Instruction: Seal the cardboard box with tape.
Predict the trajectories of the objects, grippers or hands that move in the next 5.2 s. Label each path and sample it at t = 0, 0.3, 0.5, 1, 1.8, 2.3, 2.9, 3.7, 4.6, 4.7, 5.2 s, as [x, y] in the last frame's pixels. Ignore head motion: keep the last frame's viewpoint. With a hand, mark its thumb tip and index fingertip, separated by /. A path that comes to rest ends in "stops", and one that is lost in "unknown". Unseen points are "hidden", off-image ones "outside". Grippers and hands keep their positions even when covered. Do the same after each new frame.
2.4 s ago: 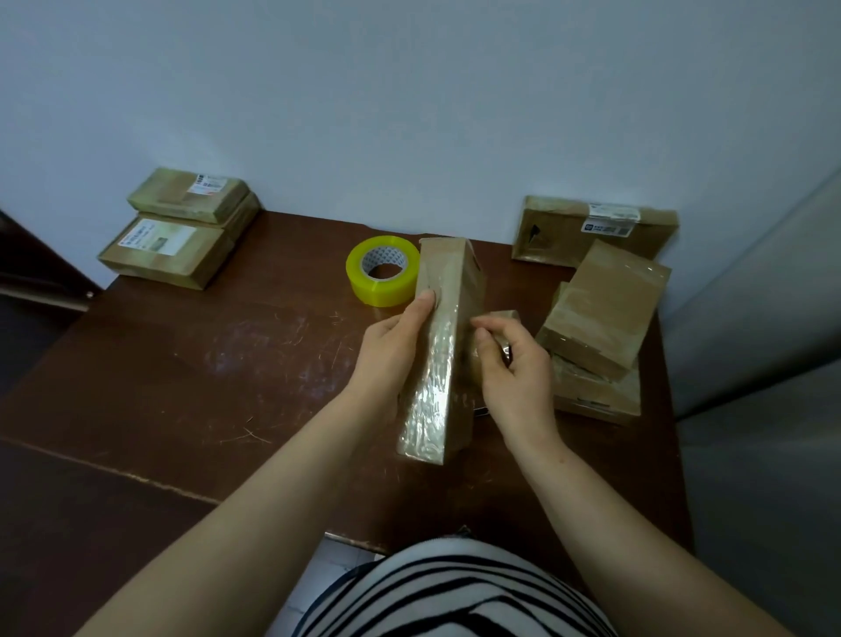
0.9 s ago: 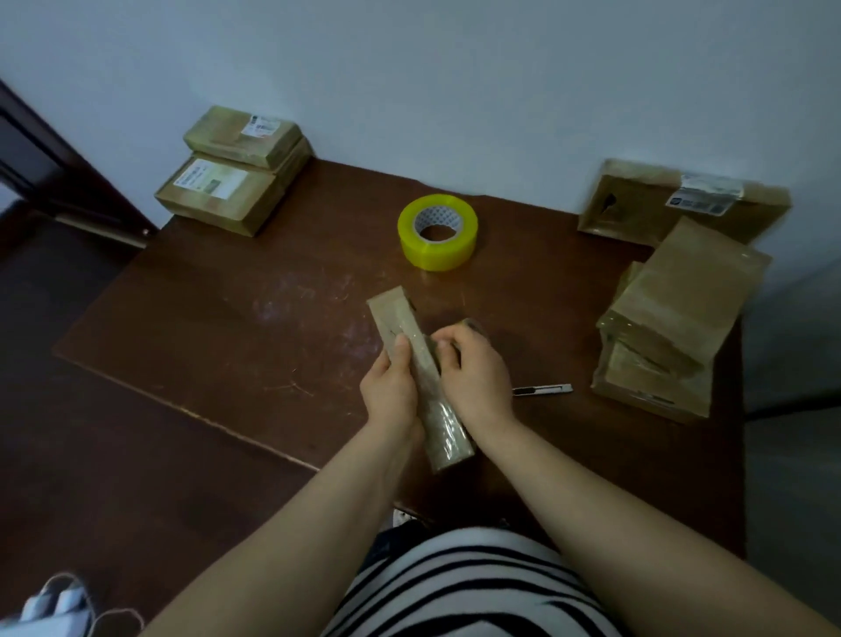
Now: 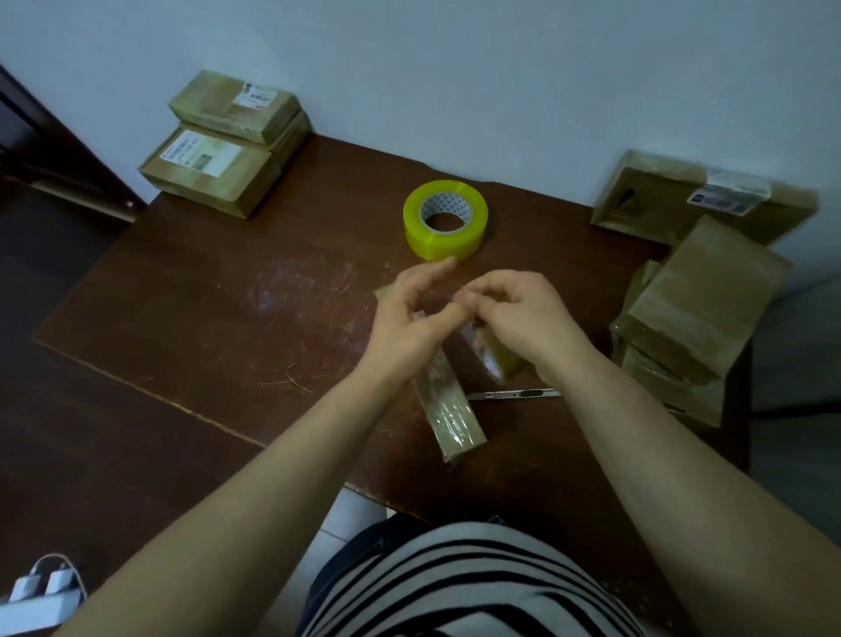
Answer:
small cardboard box with shipping label: [435, 378] [435, 378] [435, 378] [435, 378] [435, 378] [424, 370] [420, 350] [423, 334] stops
thin brownish packing tape roll: [494, 349] [481, 349] [476, 344] [454, 299] [436, 350] [491, 308] [478, 286] [454, 235] [397, 398] [398, 400] [399, 392]
left hand: [466, 301]/[449, 257] [480, 282]/[479, 269] [462, 279]/[462, 262] [437, 237]/[438, 249] [389, 257]/[387, 264] [395, 250]/[395, 262] [368, 270]/[373, 278] [344, 260]/[350, 267] [380, 281]/[374, 293] [381, 282]/[375, 293] [385, 296]/[378, 305]
right hand: [469, 294]/[457, 305] [460, 292]/[448, 303] [447, 279]/[442, 299] [435, 296]/[472, 227] [409, 307]/[411, 304] [437, 338]/[414, 322] [437, 375]/[435, 326] [432, 286]/[413, 283] [374, 389]/[360, 372] [375, 388]/[361, 371] [382, 388]/[369, 371]

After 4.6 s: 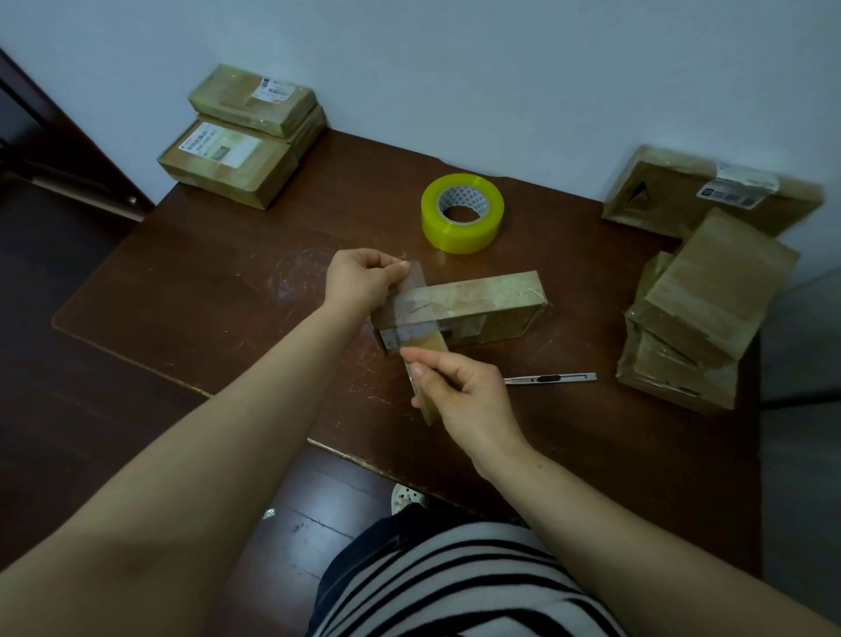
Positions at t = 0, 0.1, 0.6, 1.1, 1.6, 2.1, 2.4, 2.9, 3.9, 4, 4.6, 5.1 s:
small cardboard box with shipping label: [460, 311] [460, 311] [460, 311] [462, 306] [476, 293] [477, 292] [478, 291] [478, 283] [440, 315] [438, 320] [428, 317] [436, 325]
thin brownish packing tape roll: [428, 376] [429, 377] [427, 373] [425, 365] [427, 365] [427, 361] [429, 357] [432, 358] [431, 343] [417, 346] [412, 357] [470, 440]
left hand: [407, 265]/[402, 275] [408, 266]/[403, 276] [409, 282]/[403, 290] [399, 281]/[366, 268] [467, 267]/[424, 303] [468, 273]/[432, 293] [465, 265]/[437, 270] [457, 276]/[411, 312] [385, 348]/[392, 307] [383, 345]/[386, 316] [423, 399]/[354, 305] [415, 406]/[383, 303]
right hand: [410, 364]/[399, 346] [410, 364]/[400, 345] [412, 366]/[402, 349] [414, 373]/[406, 350] [419, 372]/[409, 354] [419, 373]/[409, 357] [419, 370]/[410, 350] [420, 371]/[412, 352] [412, 337]/[410, 283] [401, 339]/[407, 291] [398, 338]/[399, 286] [438, 395]/[428, 393]

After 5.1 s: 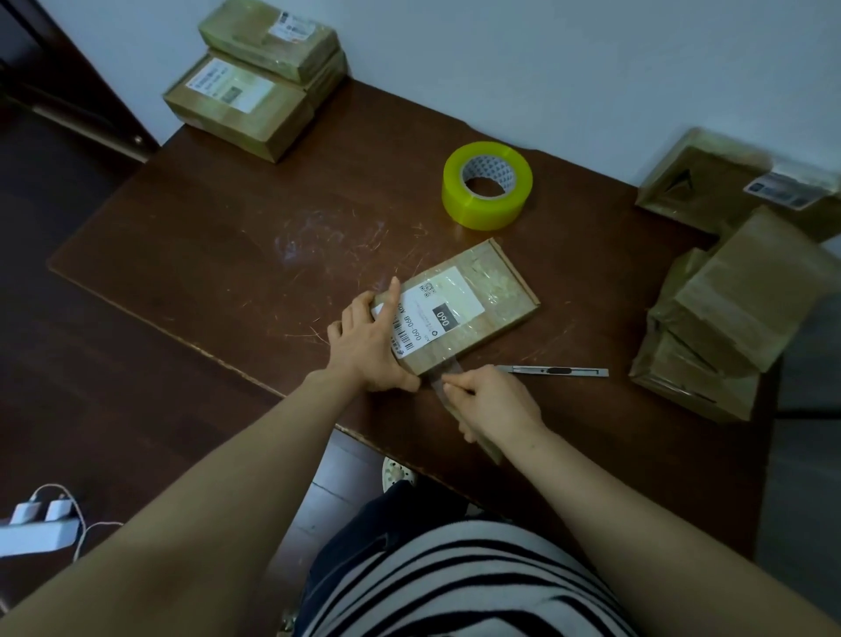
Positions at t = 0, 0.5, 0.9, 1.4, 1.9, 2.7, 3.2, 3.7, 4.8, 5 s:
small cardboard box with shipping label: [452, 307] [455, 305] [445, 308] [439, 306] [464, 295] [462, 276] [462, 275] [460, 310] [454, 317] [454, 317]
thin brownish packing tape roll: [473, 427] [469, 414] [468, 414] [477, 413] [480, 374] [450, 375] [450, 373] [437, 333] [488, 421] [473, 413]
left hand: [418, 385]/[395, 277] [455, 294]/[408, 253] [418, 269]/[398, 279] [429, 414]/[427, 318] [425, 374]/[415, 280] [462, 254]/[432, 233] [458, 305]/[425, 239] [394, 324]/[389, 304] stops
right hand: [445, 379]/[434, 375] [442, 364]/[434, 383] [445, 362]/[439, 386] [448, 368]/[449, 395] [450, 320]/[447, 298] [433, 336]/[461, 338] [429, 334]/[460, 337] [430, 326]/[431, 278] [457, 376]/[449, 379] [458, 378]/[452, 393]

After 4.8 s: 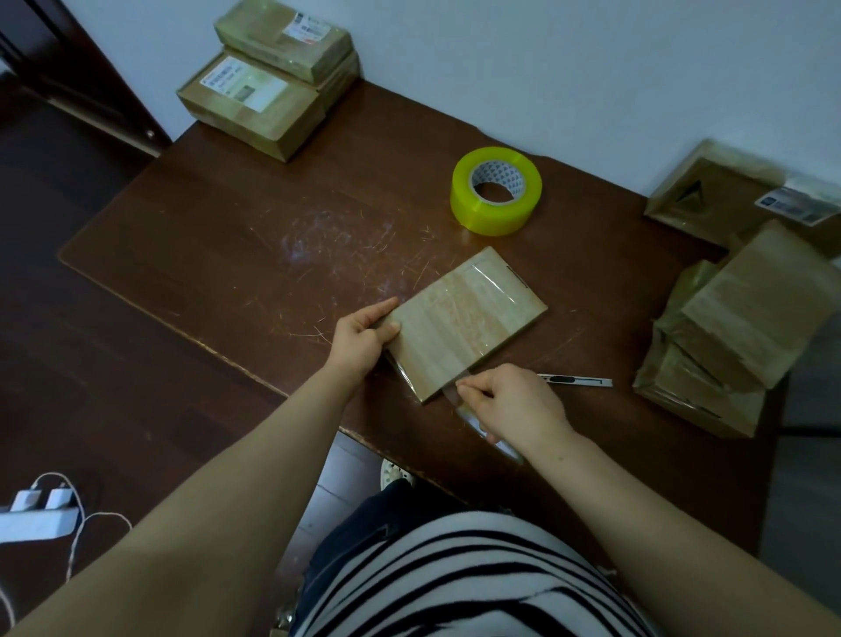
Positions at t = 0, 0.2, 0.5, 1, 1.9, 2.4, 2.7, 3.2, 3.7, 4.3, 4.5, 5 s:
small cardboard box with shipping label: [459, 322] [459, 322] [459, 321] [459, 321] [453, 319] [489, 311] [487, 314] [479, 311] [486, 298] [484, 297] [478, 299] [478, 308]
thin brownish packing tape roll: [489, 428] [474, 419] [466, 412] hidden hidden [486, 383] [503, 396] [477, 394] [472, 392] stops
left hand: [397, 325]/[396, 301] [396, 327]/[396, 302] [382, 339]/[398, 306] [466, 308]/[431, 261] [434, 429]/[443, 368] [449, 391]/[442, 322] [441, 380]/[439, 311] [431, 370]/[429, 310] [491, 280]/[462, 274] [497, 288]/[445, 284] [486, 284]/[445, 294] [434, 382]/[439, 300]
right hand: [460, 382]/[451, 384] [461, 383]/[454, 398] [455, 386]/[453, 400] [456, 385]/[454, 396] [452, 377]/[457, 392] [464, 332]/[449, 290] [477, 338]/[494, 341] [459, 353]/[487, 362] [456, 357]/[476, 359] stops

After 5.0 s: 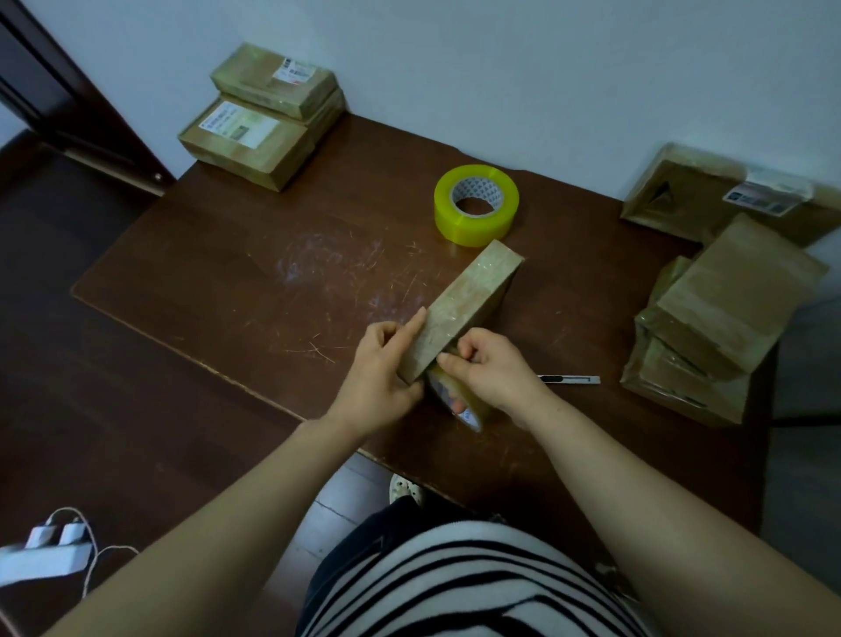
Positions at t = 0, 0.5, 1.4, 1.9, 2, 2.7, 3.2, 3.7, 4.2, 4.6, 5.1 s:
small cardboard box with shipping label: [459, 313] [461, 335] [455, 344] [463, 346] [462, 346] [449, 337] [452, 331] [447, 312] [445, 298] [448, 301] [450, 336]
thin brownish packing tape roll: [456, 395] [410, 350] hidden hidden hidden [527, 403] [490, 408] [465, 382] [447, 372] [454, 372] [416, 336]
left hand: [422, 386]/[421, 307] [431, 412]/[375, 316] [434, 416]/[402, 315] [454, 311]/[422, 308] [444, 304]/[422, 311] [456, 387]/[457, 333] [442, 408]/[439, 328] [421, 375]/[414, 309] [443, 278]/[426, 277] [426, 347]/[414, 278] [393, 355]/[380, 318]
right hand: [439, 356]/[462, 357] [393, 320]/[397, 297] [470, 418]/[468, 420] [471, 414]/[465, 414] [470, 411]/[463, 414] [468, 406]/[455, 410] [447, 352]/[456, 380] [448, 347]/[475, 356] [431, 335]/[458, 346] [451, 358]/[456, 351] [412, 341]/[407, 317]

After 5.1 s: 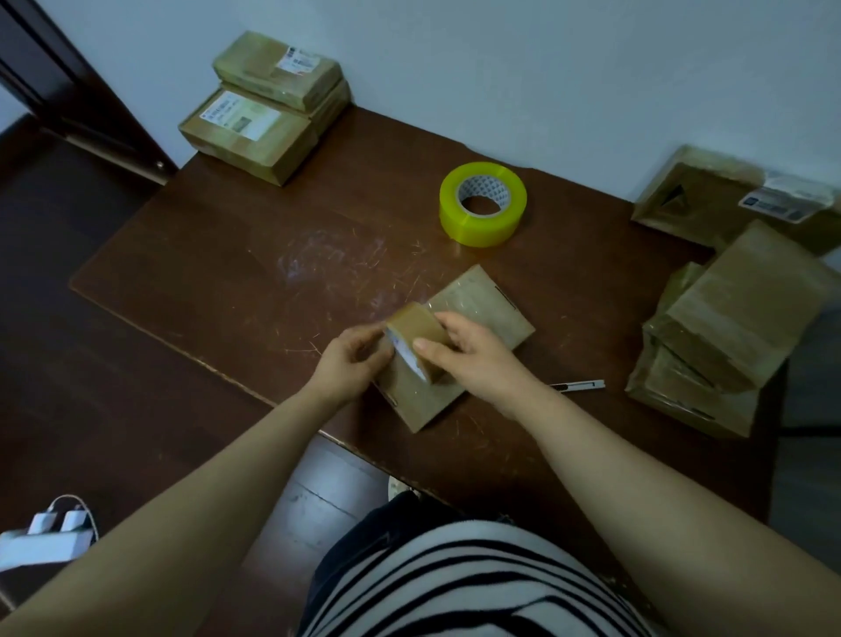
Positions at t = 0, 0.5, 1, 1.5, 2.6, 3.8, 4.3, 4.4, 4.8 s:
small cardboard box with shipping label: [453, 340] [448, 339] [452, 343] [447, 346] [457, 339] [428, 314] [428, 308] [425, 311] [425, 315]
thin brownish packing tape roll: [418, 341] [432, 360] hidden hidden [505, 423] [435, 364] [400, 330] [417, 354] [433, 374]
left hand: [394, 358]/[382, 319] [447, 405]/[361, 306] [444, 407]/[400, 309] [450, 306]/[418, 301] [436, 428]/[442, 345] [397, 299]/[387, 287] [376, 294]/[375, 287] stops
right hand: [414, 347]/[409, 321] [421, 353]/[415, 298] [463, 404]/[465, 415] [463, 393]/[470, 400] [460, 363]/[459, 376] [401, 310]/[427, 346] [395, 315]/[399, 293] [407, 345]/[397, 302] [430, 381]/[430, 395]

